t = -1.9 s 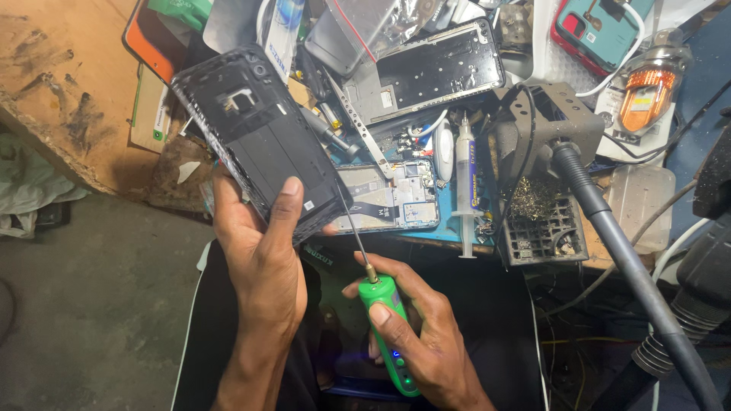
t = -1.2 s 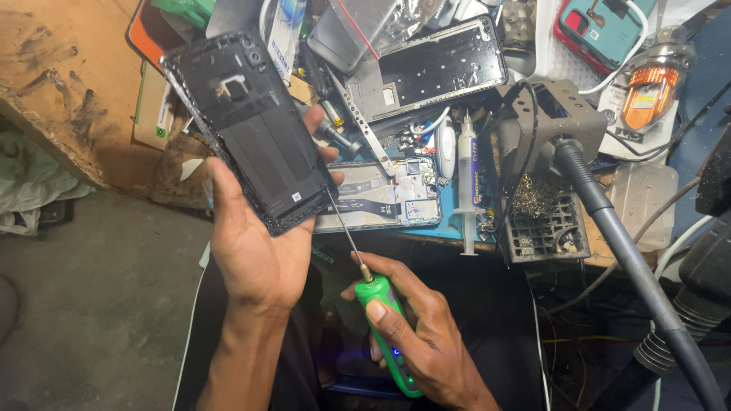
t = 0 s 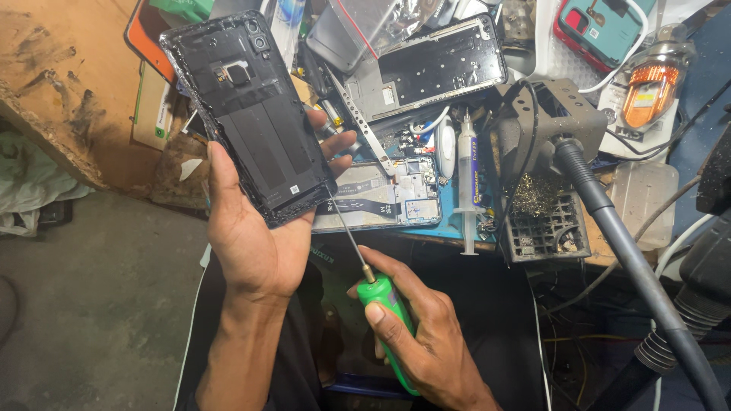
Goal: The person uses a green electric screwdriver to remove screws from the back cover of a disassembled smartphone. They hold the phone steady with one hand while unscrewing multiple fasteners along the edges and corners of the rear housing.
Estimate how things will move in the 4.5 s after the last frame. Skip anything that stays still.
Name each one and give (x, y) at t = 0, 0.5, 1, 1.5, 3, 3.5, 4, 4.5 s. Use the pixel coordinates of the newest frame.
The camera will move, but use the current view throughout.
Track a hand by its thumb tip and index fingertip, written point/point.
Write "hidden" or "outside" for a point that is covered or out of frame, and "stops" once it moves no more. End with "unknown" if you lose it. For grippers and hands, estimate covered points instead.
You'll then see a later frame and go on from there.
green electric screwdriver: (391, 330) (386, 332) (387, 332) (378, 330) stops
left hand: (204, 145)/(284, 102) (208, 145)/(292, 105) (210, 146)/(295, 107) (214, 148)/(298, 108) (215, 149)/(302, 111) (216, 150)/(300, 108) stops
right hand: (368, 305)/(363, 252) (362, 312)/(355, 257) (363, 310)/(356, 260) (353, 320)/(345, 268) (352, 323)/(344, 270) (355, 324)/(349, 272) (355, 325)/(348, 271) (350, 328)/(344, 270)

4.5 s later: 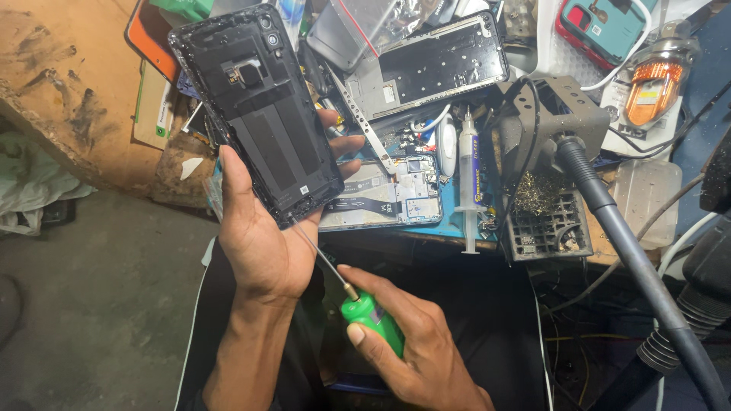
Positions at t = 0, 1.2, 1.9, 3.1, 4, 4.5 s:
black smartphone back cover: (257, 115) (258, 116) (323, 150) (290, 142) (402, 176) (477, 160)
green electric screwdriver: (377, 331) (389, 326) (395, 325) (393, 355) (414, 332) (434, 317)
left hand: (216, 147)/(298, 105) (216, 152)/(297, 106) (334, 171)/(342, 170) (265, 159)/(285, 175) (348, 200)/(369, 217) (330, 213)/(358, 227)
right hand: (351, 327)/(345, 268) (364, 314)/(361, 262) (380, 318)/(378, 252) (401, 338)/(343, 288) (415, 338)/(391, 257) (433, 320)/(436, 244)

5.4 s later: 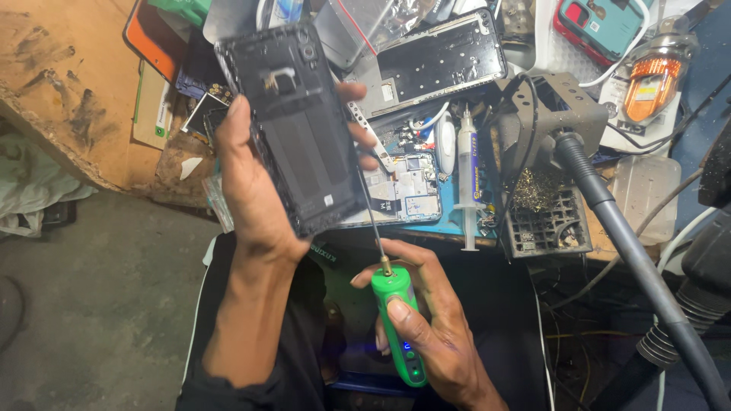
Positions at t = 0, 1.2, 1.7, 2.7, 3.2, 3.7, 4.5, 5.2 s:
black smartphone back cover: (292, 130) (276, 85) (278, 88) (284, 92) stops
left hand: (223, 99)/(315, 81) (214, 88)/(304, 55) (216, 97)/(310, 70) (225, 100)/(319, 76) (228, 100)/(321, 76) (223, 101)/(320, 78) stops
right hand: (395, 305)/(382, 246) (386, 299)/(371, 258) (384, 299)/(375, 257) (380, 298)/(376, 253) (377, 298)/(376, 254) (383, 297)/(381, 250) (375, 305)/(374, 256) (378, 302)/(379, 255)

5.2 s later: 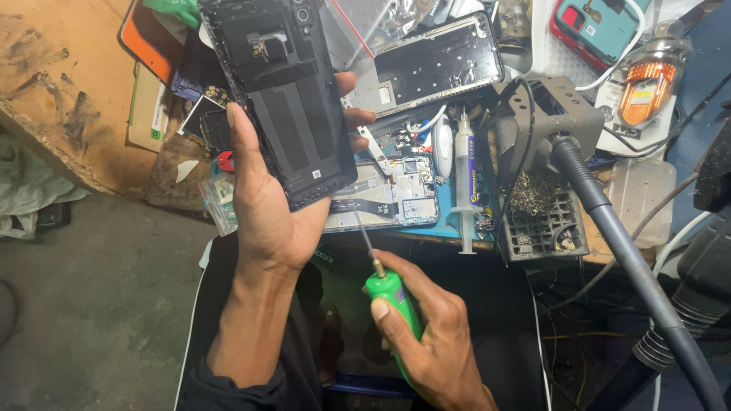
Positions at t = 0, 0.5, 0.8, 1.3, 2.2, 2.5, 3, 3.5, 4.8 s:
green electric screwdriver: (397, 321) (389, 323) (392, 321) (391, 321) (388, 323) (387, 324) (390, 322) (379, 327) (389, 321)
right hand: (376, 303)/(377, 256) (364, 311)/(365, 256) (369, 311)/(369, 260) (366, 314)/(369, 260) (365, 318)/(366, 262) (364, 318)/(364, 264) (364, 314)/(367, 261) (355, 327)/(356, 270) (364, 316)/(367, 261)

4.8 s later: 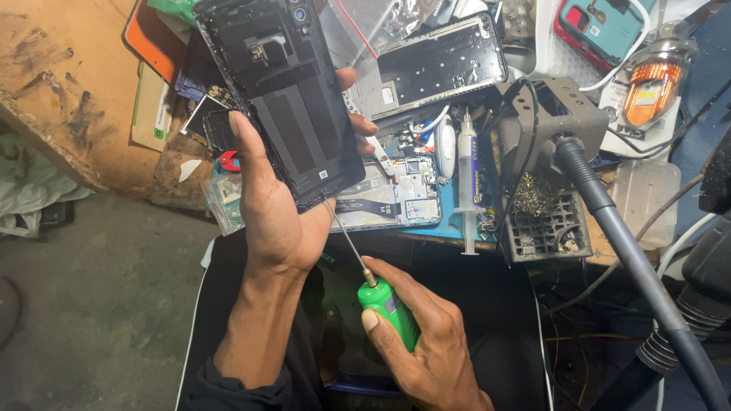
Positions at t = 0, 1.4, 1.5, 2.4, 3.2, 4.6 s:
black smartphone back cover: (281, 98) (271, 98) (274, 97) (277, 99) (269, 102) (265, 106)
left hand: (223, 116)/(320, 83) (211, 114)/(310, 76) (213, 113)/(313, 79) (217, 114)/(315, 80) (215, 113)/(307, 85) (213, 123)/(302, 87)

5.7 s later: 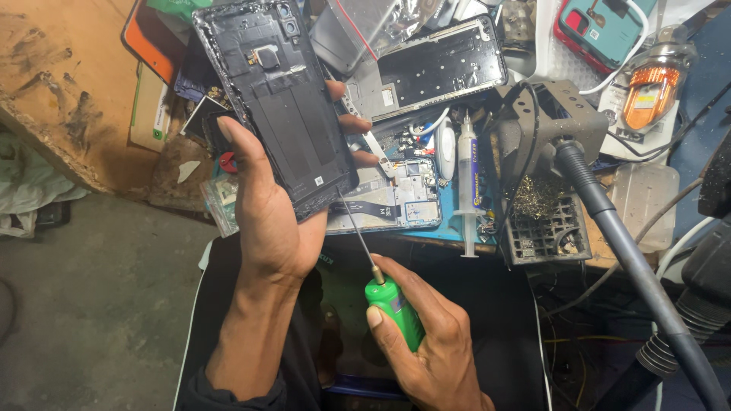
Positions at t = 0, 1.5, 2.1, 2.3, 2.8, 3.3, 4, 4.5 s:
black smartphone back cover: (276, 108) (315, 134) (360, 158) (347, 153) (359, 157) (394, 177) (433, 174) (414, 180)
green electric screwdriver: (396, 317) (404, 329) (405, 330) (400, 335) (423, 320) (424, 322) (445, 315) (436, 320)
left hand: (219, 124)/(315, 90) (337, 147)/(346, 137) (380, 178)/(387, 174) (364, 168)/(370, 166) (356, 165)/(387, 159) (371, 185)/(390, 177) (385, 224)/(371, 237) (372, 190)/(366, 153)
right hand: (369, 309)/(376, 259) (397, 318)/(391, 255) (401, 311)/(389, 256) (395, 317)/(380, 262) (429, 311)/(423, 250) (425, 315)/(425, 243) (449, 311)/(462, 243) (427, 320)/(441, 252)

